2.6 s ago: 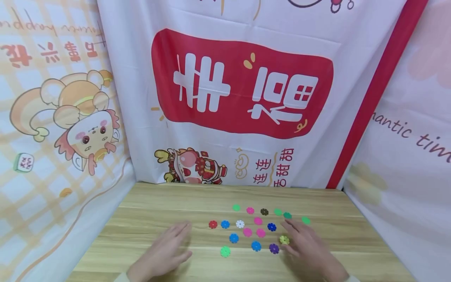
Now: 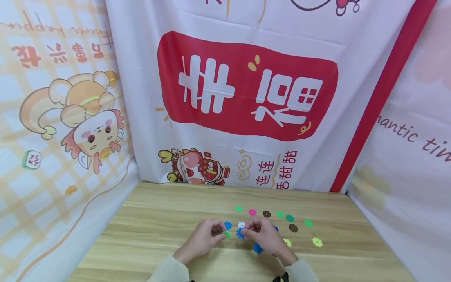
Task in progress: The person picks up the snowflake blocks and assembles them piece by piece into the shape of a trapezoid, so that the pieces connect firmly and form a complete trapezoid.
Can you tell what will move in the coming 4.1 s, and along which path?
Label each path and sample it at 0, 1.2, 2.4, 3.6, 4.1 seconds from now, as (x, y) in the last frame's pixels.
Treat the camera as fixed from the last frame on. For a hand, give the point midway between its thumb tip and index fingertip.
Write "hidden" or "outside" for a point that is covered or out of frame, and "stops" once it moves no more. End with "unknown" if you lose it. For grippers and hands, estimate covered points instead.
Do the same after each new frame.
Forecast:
light green snowflake block: (226, 234) (230, 234) (233, 235) (227, 253) (227, 253)
blue snowflake block: (240, 233) (236, 232) (238, 230) (232, 245) (232, 244)
right hand: (239, 230) (235, 229) (237, 227) (251, 245) (252, 249)

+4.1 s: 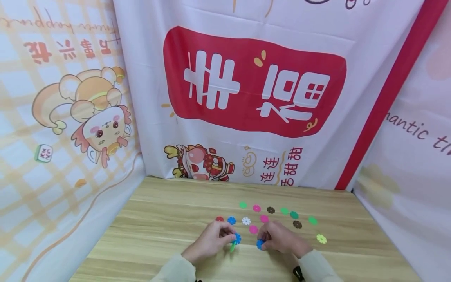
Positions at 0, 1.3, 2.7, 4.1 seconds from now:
blue snowflake block: (237, 239) (238, 237) (238, 236) (231, 246)
blue snowflake block: (261, 244) (245, 229) (243, 231) (234, 236)
right hand: (256, 245) (244, 229) (241, 230) (233, 233)

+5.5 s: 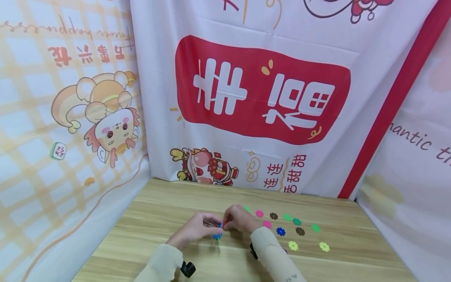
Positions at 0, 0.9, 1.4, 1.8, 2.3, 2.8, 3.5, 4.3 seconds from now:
light green snowflake block: (218, 242) (224, 250) (226, 251) (228, 250) (231, 253) (229, 251) stops
blue snowflake block: (217, 236) (224, 242) (226, 243) (228, 243) (228, 245) (227, 243) stops
red snowflake block: (225, 223) (233, 224) (234, 227) (234, 228) (234, 230) (233, 230) stops
blue snowflake block: (220, 225) (220, 225) (220, 225) (220, 225) (220, 225) (220, 225) (234, 221) (234, 223)
left hand: (220, 225) (227, 232) (229, 234) (232, 233) (230, 228) (228, 228) stops
right hand: (220, 226) (230, 223) (230, 226) (230, 226) (231, 227) (233, 225) (230, 221) (232, 226)

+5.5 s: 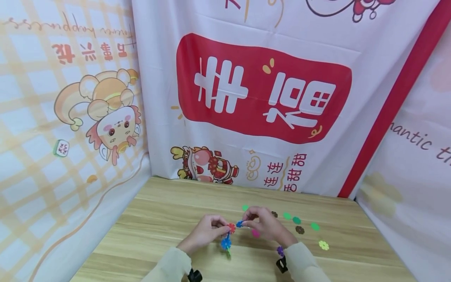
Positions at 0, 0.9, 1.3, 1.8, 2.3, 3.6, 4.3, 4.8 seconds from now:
light green snowflake block: (228, 251) (227, 251) (230, 251) (232, 260) stops
blue snowflake block: (225, 244) (226, 245) (227, 245) (227, 253) stops
blue snowflake block: (228, 237) (228, 237) (229, 237) (227, 247) stops
red snowflake block: (231, 228) (230, 229) (231, 228) (228, 241) stops
blue snowflake block: (240, 224) (237, 225) (236, 224) (234, 230) stops
white snowflake block: (249, 224) (249, 224) (249, 224) (249, 224) (249, 224) (250, 227) (245, 223) (239, 224)

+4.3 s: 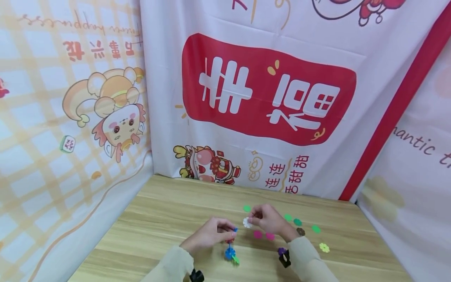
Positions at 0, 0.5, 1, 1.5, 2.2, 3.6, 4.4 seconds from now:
light green snowflake block: (235, 259) (236, 259) (236, 260) (234, 257) (235, 258) (242, 260) (244, 263)
white snowflake block: (247, 222) (242, 224) (240, 227) (239, 224) (240, 226) stops
right hand: (245, 221) (239, 223) (238, 224) (237, 222) (238, 224) (251, 227) (253, 232)

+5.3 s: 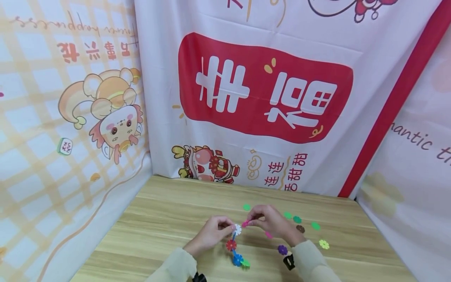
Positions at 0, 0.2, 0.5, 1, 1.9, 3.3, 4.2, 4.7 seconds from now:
pink snowflake block: (245, 224) (245, 225) (245, 227) (243, 228) (242, 225) (234, 227) stops
light green snowflake block: (247, 208) (247, 208) (247, 208) (247, 208) (247, 208) (246, 208) (250, 216) (247, 218)
right hand: (244, 224) (244, 225) (243, 227) (242, 226) (241, 224) (242, 208) (247, 214) (245, 217)

